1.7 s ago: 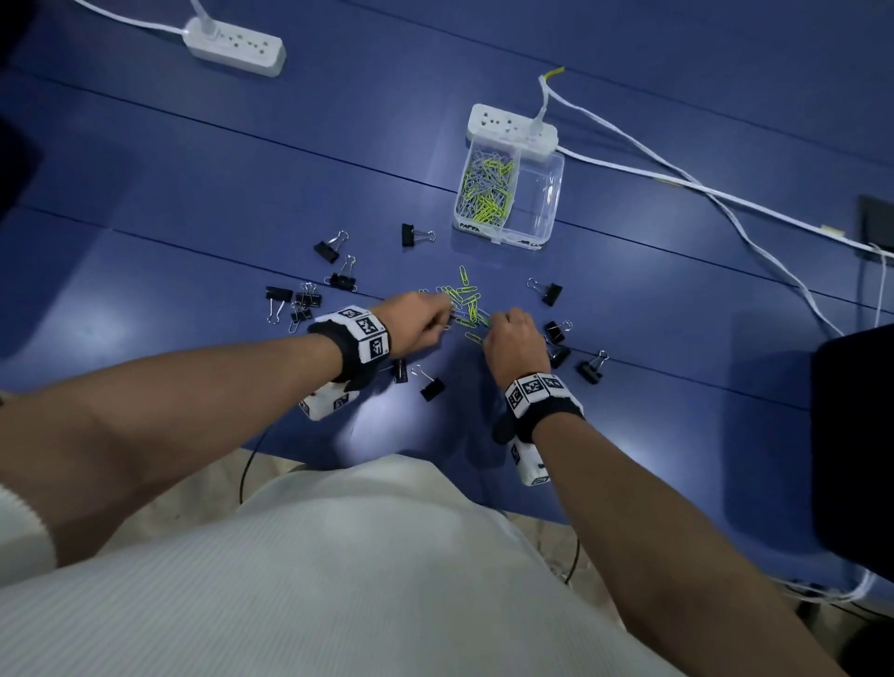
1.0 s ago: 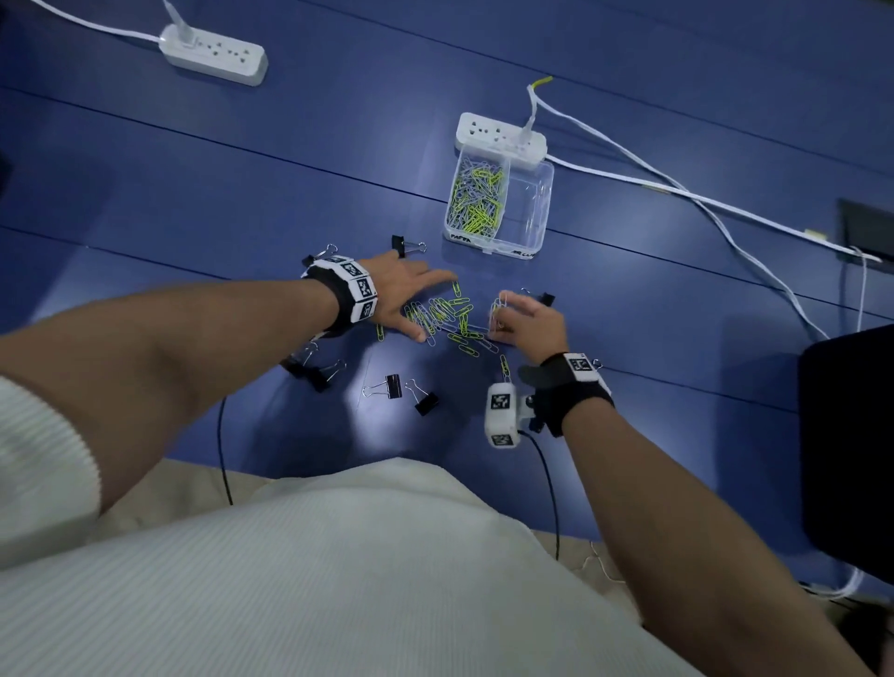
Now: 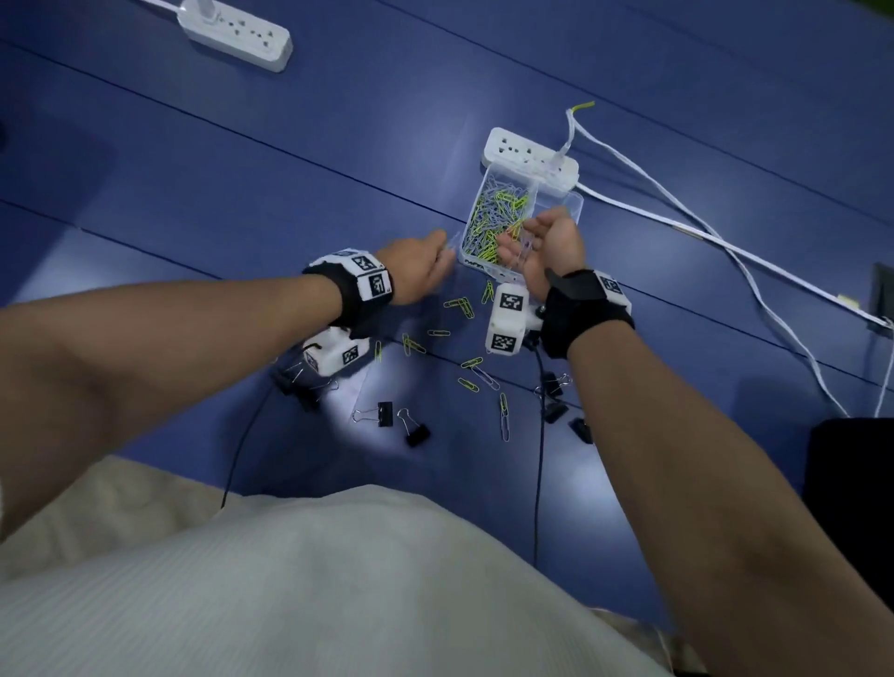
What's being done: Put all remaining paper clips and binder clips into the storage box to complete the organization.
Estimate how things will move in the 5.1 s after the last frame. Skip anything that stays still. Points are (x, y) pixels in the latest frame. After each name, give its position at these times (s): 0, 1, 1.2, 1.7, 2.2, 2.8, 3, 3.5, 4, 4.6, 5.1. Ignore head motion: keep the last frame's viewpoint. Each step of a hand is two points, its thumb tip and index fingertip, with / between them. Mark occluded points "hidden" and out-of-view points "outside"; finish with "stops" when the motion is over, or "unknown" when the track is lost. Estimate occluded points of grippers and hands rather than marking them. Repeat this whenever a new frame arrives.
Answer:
bunch of green and silver paper clips: (517, 243) (497, 233) stops
left hand: (452, 252)/(434, 255) (525, 181)/(501, 198) (521, 184)/(500, 201) (390, 347)/(402, 332) (373, 356)/(376, 353) (396, 316)/(403, 328) (412, 339)/(396, 337) (404, 355)/(412, 342) (417, 339)/(408, 335) (476, 227)/(465, 230) (507, 207)/(502, 219)
right hand: (534, 221)/(525, 226) (545, 305)/(532, 296) (540, 327)/(527, 316) (500, 423)/(516, 409) (516, 426)/(515, 418) (535, 419)/(529, 416) (549, 398)/(538, 412) (514, 413)/(515, 409) (526, 379)/(522, 367) (552, 236)/(518, 247) (545, 210)/(534, 223)

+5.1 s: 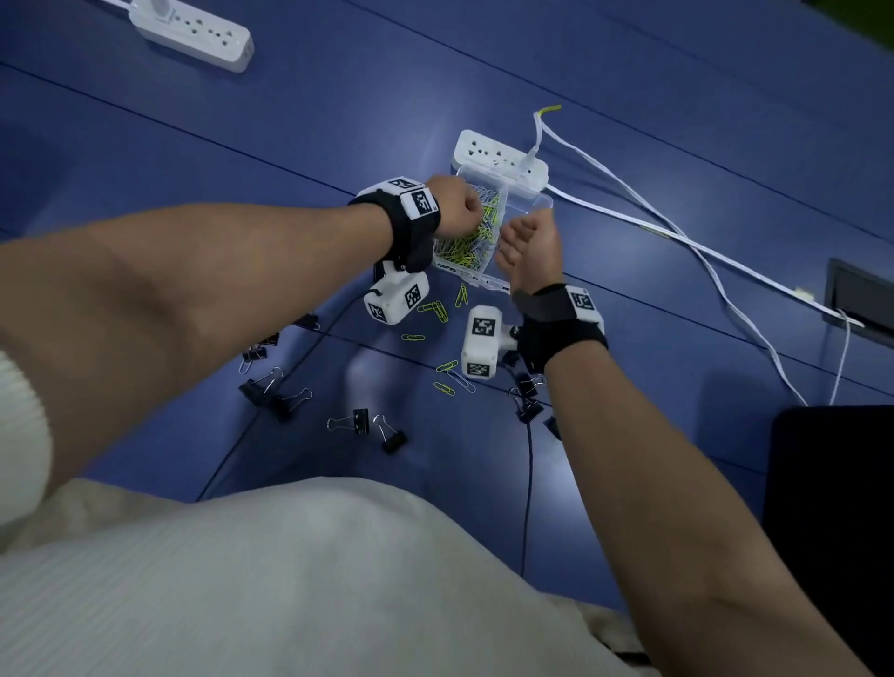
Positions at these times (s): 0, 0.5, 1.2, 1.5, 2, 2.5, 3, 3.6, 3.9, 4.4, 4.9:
small bunch of green paper clips: (434, 309) (434, 309) (418, 339) (411, 353) (413, 353) (401, 338) (390, 357) (394, 346) (396, 340) (400, 329) (412, 350)
left hand: (476, 211)/(472, 222) (426, 269)/(443, 267) (425, 335)/(452, 310) (409, 351)/(422, 338) (399, 348)/(414, 342) (402, 328)/(416, 339) (395, 331)/(378, 345) (392, 354)/(388, 348) (383, 340)/(377, 335) (412, 322)/(409, 327) (442, 335)/(409, 355)
right hand: (513, 214)/(502, 228) (520, 257)/(507, 256) (465, 383)/(480, 333) (466, 388)/(480, 342) (459, 394)/(468, 363) (466, 393)/(449, 359) (456, 413)/(452, 395) (507, 371)/(503, 371) (506, 361)/(500, 385) (478, 397)/(491, 379) (473, 396)/(486, 394)

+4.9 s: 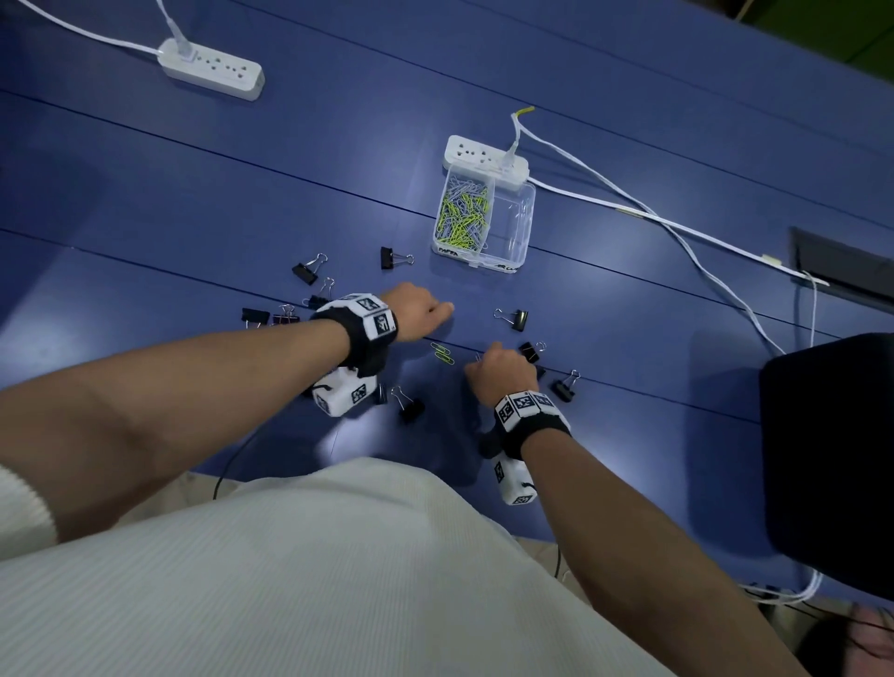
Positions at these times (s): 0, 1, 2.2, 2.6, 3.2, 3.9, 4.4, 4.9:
black binder clip: (379, 393) (379, 393) (379, 393) (379, 393) (379, 393) (379, 393) (379, 390) (383, 327)
black binder clip: (411, 409) (411, 409) (411, 409) (411, 409) (411, 409) (420, 379) hidden hidden
black binder clip: (256, 317) (256, 317) (256, 317) (256, 317) (256, 317) (256, 317) (254, 320) (276, 323)
small bunch of green paper clips: (423, 322) (443, 359) hidden hidden hidden hidden hidden hidden
left hand: (449, 304)/(421, 321) (433, 354)/(431, 348) (463, 191)/(453, 204) (464, 184)/(471, 187) (381, 250)/(403, 237) (315, 386)/(332, 364) (248, 326)/(238, 325) (276, 333)/(271, 313)
right hand: (481, 363)/(493, 362) (505, 301)/(501, 316) (522, 179)/(497, 178) (525, 215)/(502, 213) (442, 365)/(436, 347) (413, 385)/(406, 367) (364, 402)/(384, 377) (370, 338)/(370, 332)

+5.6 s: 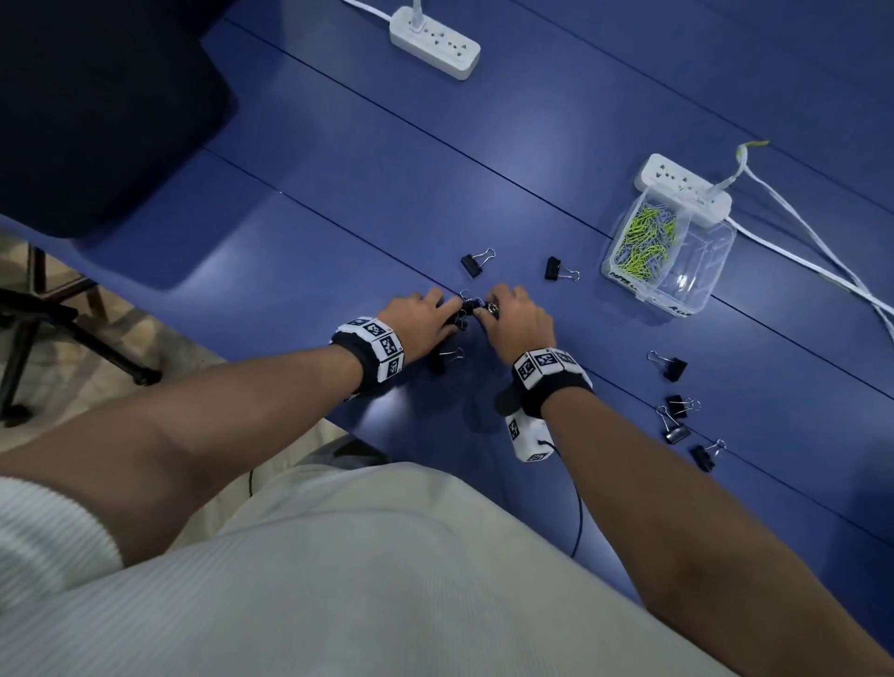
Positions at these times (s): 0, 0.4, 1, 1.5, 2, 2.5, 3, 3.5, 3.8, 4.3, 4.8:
black binder clip: (704, 456) (704, 456) (704, 456) (704, 456) (704, 456) (704, 456) (704, 456) (704, 456) (704, 456) (692, 450) (681, 443)
black binder clip: hidden hidden (533, 334) (573, 326) (619, 399) (645, 388) (687, 343) (739, 272) (700, 272) hidden hidden
black binder clip: hidden hidden hidden hidden (614, 409) (645, 399) (670, 361) (710, 278) (692, 281) hidden hidden
black binder clip: (454, 318) (449, 302) (469, 306) (469, 325) (499, 323) (567, 325) (551, 297) (571, 265) (624, 250) (668, 266) (712, 282)
small black binder clip: (489, 309) (538, 317) hidden hidden hidden hidden hidden hidden hidden hidden hidden
left hand: (455, 323)/(451, 300) (453, 307)/(441, 300) (475, 283)/(464, 303) (477, 307)/(471, 317) (505, 311)/(505, 319) (597, 306)/(614, 324) (576, 269)/(566, 295) (596, 242)/(585, 258) (654, 237)/(646, 248) (716, 267)/(716, 270) (633, 298)/(646, 305)
right hand: (479, 307)/(496, 303) (520, 309)/(527, 311) (538, 320)/(541, 322) (590, 321)/(573, 329) (628, 375)/(611, 378) (645, 347)/(643, 368) (693, 319)/(674, 333) (766, 244)/(732, 264) (765, 243)/(760, 269) (753, 348)/(735, 350) (687, 411)/(730, 434)

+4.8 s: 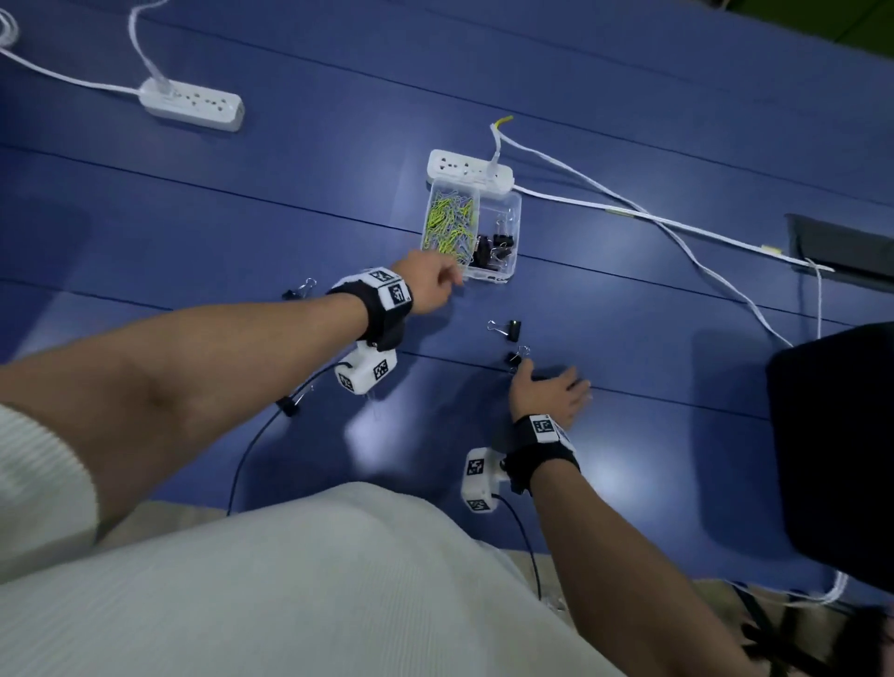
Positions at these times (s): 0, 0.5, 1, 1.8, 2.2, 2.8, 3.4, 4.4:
black binder clip: (511, 329) (514, 341) (420, 318) hidden hidden hidden hidden hidden
black binder clip: (514, 359) (514, 359) (514, 359) (509, 360) (498, 352) (419, 328) hidden hidden
black binder clip: (527, 385) (525, 385) (554, 390) hidden hidden hidden hidden hidden
black binder clip: (541, 393) (530, 391) (562, 399) hidden hidden hidden hidden hidden
black binder clip: (289, 405) hidden hidden (291, 396) (305, 381) (290, 384) hidden hidden
left hand: (443, 281)/(459, 283) (499, 337)/(522, 336) (428, 295)/(437, 317) (318, 405)/(294, 374) (314, 391)/(310, 375) (302, 386)/(291, 384) (297, 317)/(286, 311) (487, 187)/(461, 218)
right hand: (532, 363)/(578, 370) (528, 399)/(535, 379) (562, 397)/(551, 384) (523, 349)/(539, 369) (490, 348)/(503, 354) (413, 331)/(419, 323) (368, 262)/(391, 261) (503, 225)/(512, 247)

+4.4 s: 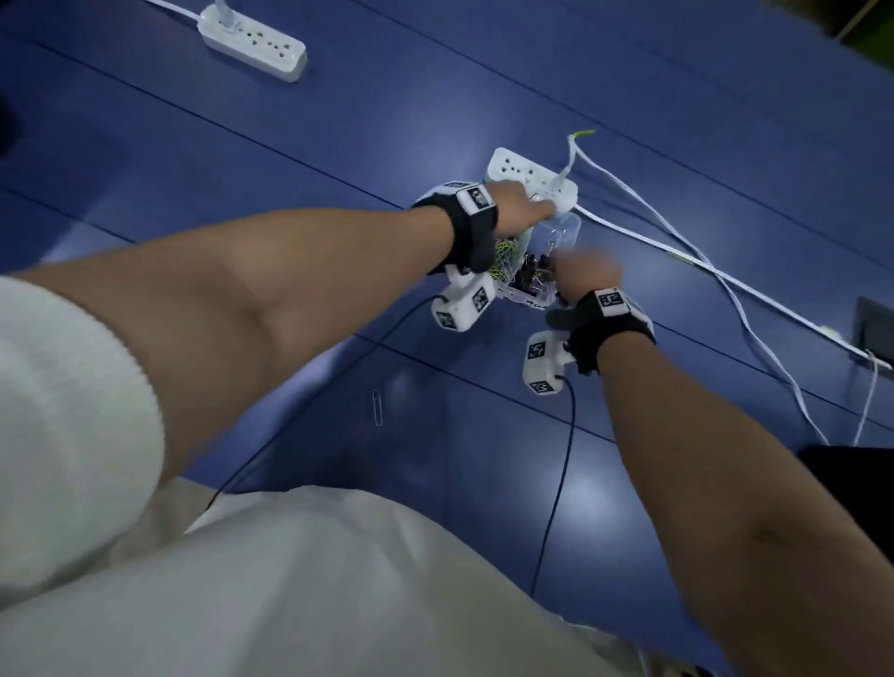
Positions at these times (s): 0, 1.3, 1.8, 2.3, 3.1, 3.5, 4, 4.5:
black binder clip: hidden hidden (321, 279) (372, 295) hidden hidden hidden hidden
silver paper clip: (290, 347) (290, 347) (290, 347) hidden hidden hidden (290, 350) (313, 351)
left hand: (548, 210)/(511, 236) (536, 172)/(529, 198) (298, 279)/(297, 266) (359, 312)/(369, 274) (467, 280)/(478, 270) (348, 293)/(345, 285) (295, 360)/(275, 354) (304, 355)/(300, 358)
right hand: (554, 252)/(558, 277) (567, 285)/(554, 273) (434, 307)/(423, 299) (397, 290)/(395, 302) (566, 273)/(562, 265) (433, 345)/(445, 347) (388, 406)/(392, 401) (401, 399)/(410, 386)

